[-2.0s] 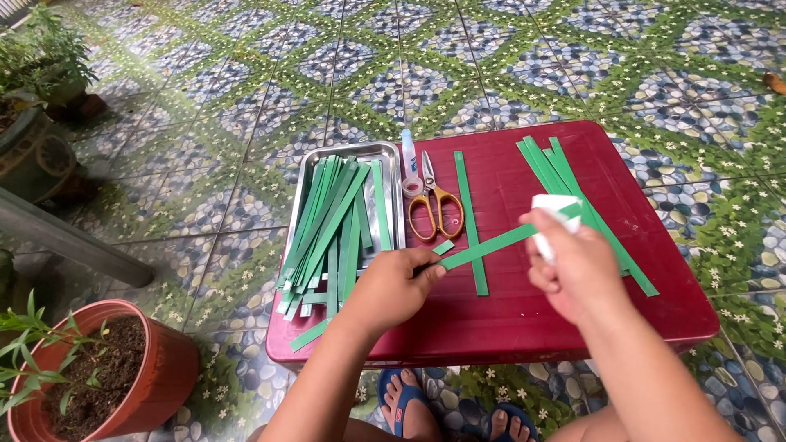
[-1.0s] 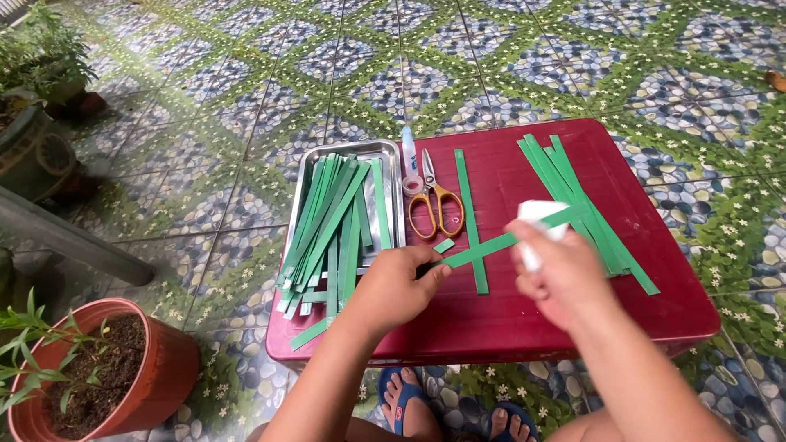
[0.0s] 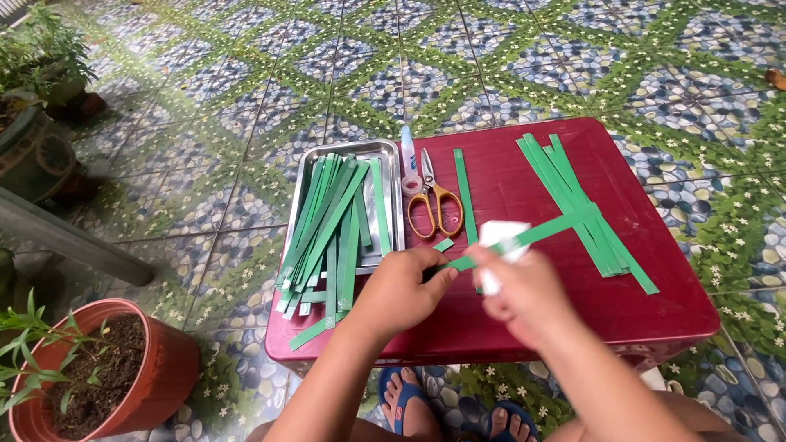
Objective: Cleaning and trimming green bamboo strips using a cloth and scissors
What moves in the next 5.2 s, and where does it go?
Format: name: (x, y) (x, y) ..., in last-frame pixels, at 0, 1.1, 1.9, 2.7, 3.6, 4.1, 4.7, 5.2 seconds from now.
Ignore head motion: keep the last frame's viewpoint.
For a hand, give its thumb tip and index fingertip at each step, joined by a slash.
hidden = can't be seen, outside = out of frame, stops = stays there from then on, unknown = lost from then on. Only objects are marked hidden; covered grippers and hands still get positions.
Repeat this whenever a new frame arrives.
green bamboo strip: (513, 242) (472, 203) (525, 228) (508, 230) (513, 226) (541, 218) (563, 220) (562, 220)
white wiping cloth: (502, 248) (507, 247) (475, 290) stops
left hand: (449, 273)/(450, 275) (423, 251)/(427, 250) (441, 268)/(441, 252) (413, 244)/(408, 232) (409, 241)/(401, 232) (443, 246)/(438, 236) (404, 228)/(437, 248) (427, 243)/(436, 244)
right hand: (473, 245)/(477, 260) (475, 254)/(495, 263) (486, 243)/(486, 256) (513, 229)/(503, 220) (525, 223)/(517, 215) (513, 219)/(512, 233) (498, 228)/(493, 253) (499, 227)/(495, 252)

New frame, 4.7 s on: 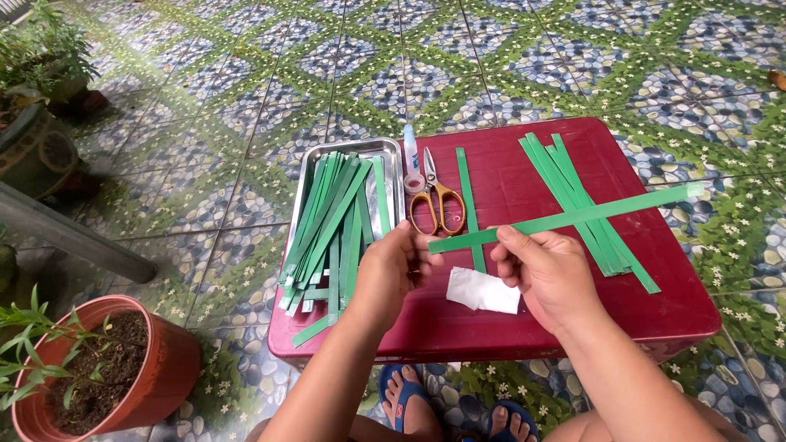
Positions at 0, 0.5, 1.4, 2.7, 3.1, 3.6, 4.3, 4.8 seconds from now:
green bamboo strip: (566, 219) (565, 219) (509, 336) (412, 308) (425, 312) (435, 314) stops
yellow-handled scissors: (434, 190) (434, 190) (434, 190) (483, 213) (461, 276) (446, 282) (447, 276) (447, 273)
left hand: (407, 227)/(440, 246) (430, 242)/(439, 243) (414, 223)/(415, 220) (409, 215)/(408, 209) (418, 229)/(410, 221) (424, 229)/(413, 223) stops
right hand: (501, 226)/(496, 252) (502, 226)/(497, 251) (485, 256)/(474, 245) (460, 252)/(474, 241) (444, 297)/(447, 293) (430, 304)/(423, 287) (435, 299)/(446, 295) (436, 297)/(452, 294)

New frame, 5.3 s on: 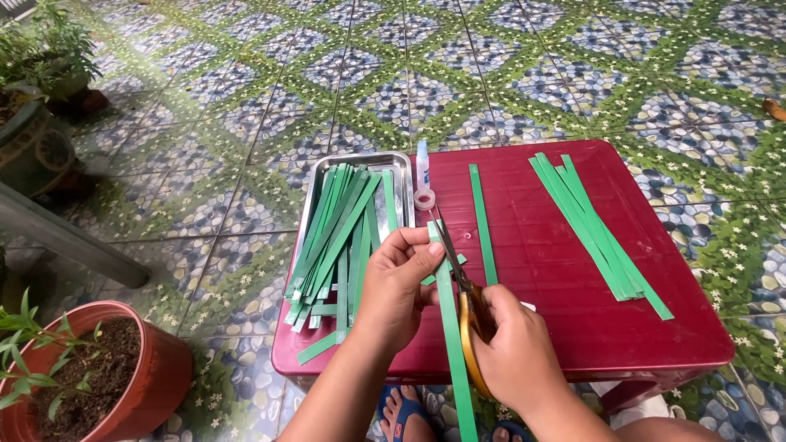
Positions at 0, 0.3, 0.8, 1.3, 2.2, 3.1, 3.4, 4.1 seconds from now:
yellow-handled scissors: (464, 292) (464, 292) (464, 291) (470, 291) (465, 292) (465, 290) (465, 290) (487, 280)
right hand: (451, 320)/(467, 315) (454, 319)/(468, 318) (455, 321)/(478, 323) (461, 314)/(460, 313) (452, 316)/(467, 315) (458, 319)/(482, 325) (462, 320)/(484, 323) (468, 296)/(473, 308)

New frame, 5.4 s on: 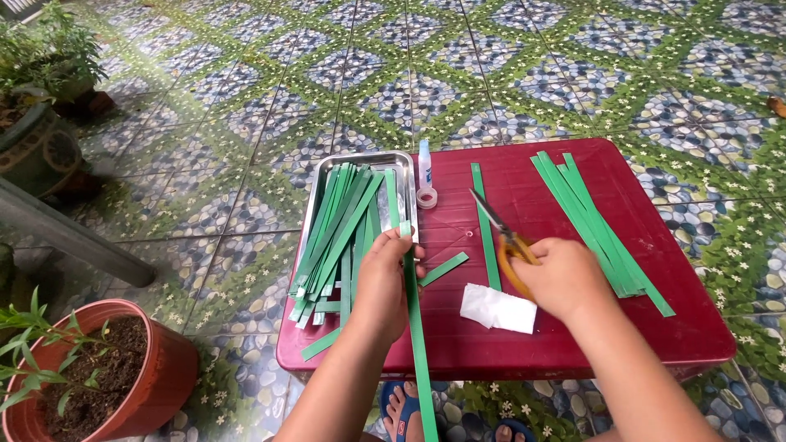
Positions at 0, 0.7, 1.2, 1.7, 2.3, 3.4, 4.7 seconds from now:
green bamboo strip: (416, 331) (413, 330) (457, 332) (491, 324) (482, 244) (488, 231) (520, 352)
yellow-handled scissors: (508, 238) (527, 213) (526, 223) stops
left hand: (408, 241)/(412, 234) (399, 236)/(403, 228) (430, 243)/(430, 239) (422, 232)/(410, 246) (393, 234)/(391, 234) (369, 223)/(358, 215) (462, 261)/(473, 257)
right hand: (502, 263)/(521, 261) (525, 240)/(547, 227) (529, 245)/(532, 233) (477, 317)/(490, 338) (537, 259)/(539, 250) (561, 244)/(565, 234) (470, 284)/(481, 323)

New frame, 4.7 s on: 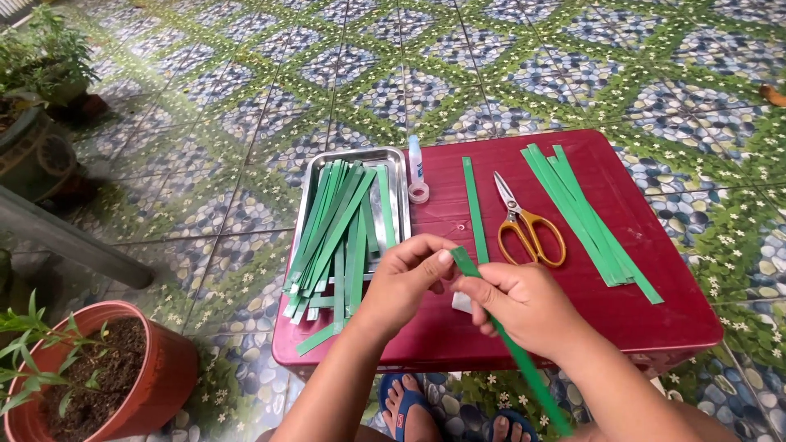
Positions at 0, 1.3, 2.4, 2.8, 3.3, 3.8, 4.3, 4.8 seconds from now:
green bamboo strip: (510, 340) (550, 189) hidden hidden hidden hidden hidden hidden
white wiping cloth: (462, 302) (462, 302) (462, 302) (462, 302) (476, 300) (488, 298) (529, 265) (524, 255)
yellow-handled scissors: (517, 217) (517, 217) (517, 217) (517, 220) (445, 237) (432, 236) (447, 247) (447, 249)
left hand: (452, 252)/(462, 249) (370, 221)/(376, 208) (425, 265)/(432, 257) (427, 264)/(432, 258) (448, 260)/(450, 251) (427, 254)/(420, 245) (454, 276)/(422, 249) (394, 258)/(376, 247)
right hand: (460, 275)/(471, 314) (597, 230)/(574, 232) (523, 246)/(539, 236) (511, 245)/(534, 249) (446, 281)/(460, 274) (491, 296)/(496, 292) (528, 262)/(538, 263) (526, 249)/(535, 254)

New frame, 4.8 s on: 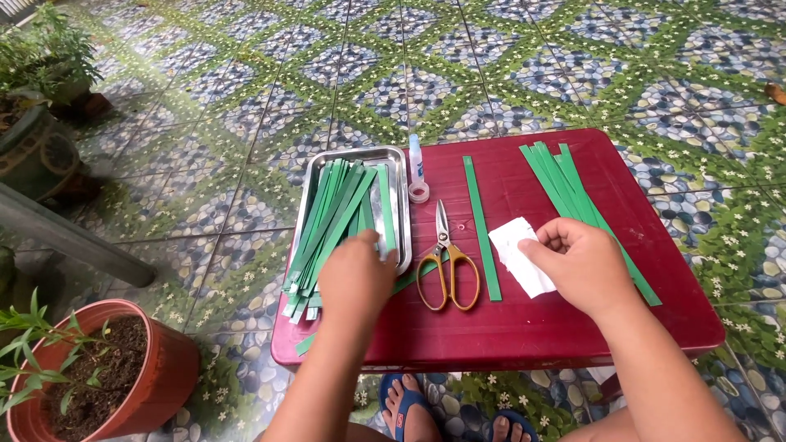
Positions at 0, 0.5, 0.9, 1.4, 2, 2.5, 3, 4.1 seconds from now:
white wiping cloth: (522, 257) (519, 255) (521, 253) (498, 267) (519, 253) (506, 261) (561, 229) (552, 227)
green bamboo strip: hidden hidden (373, 204) (483, 189) (512, 239) (512, 241) (504, 252) (502, 244)
left hand: (393, 259)/(376, 247) (380, 247)/(359, 243) (357, 241)/(358, 234) (439, 261)/(450, 259) (446, 287)/(449, 297) (450, 288)/(451, 297) (437, 287)/(438, 298) (443, 271)/(453, 282)
right hand: (526, 250)/(535, 255) (527, 246)/(533, 253) (526, 244)/(532, 251) (491, 262)/(493, 238) (511, 233)/(516, 249) (505, 250)/(507, 259) (551, 209)/(559, 225) (561, 200)/(565, 225)

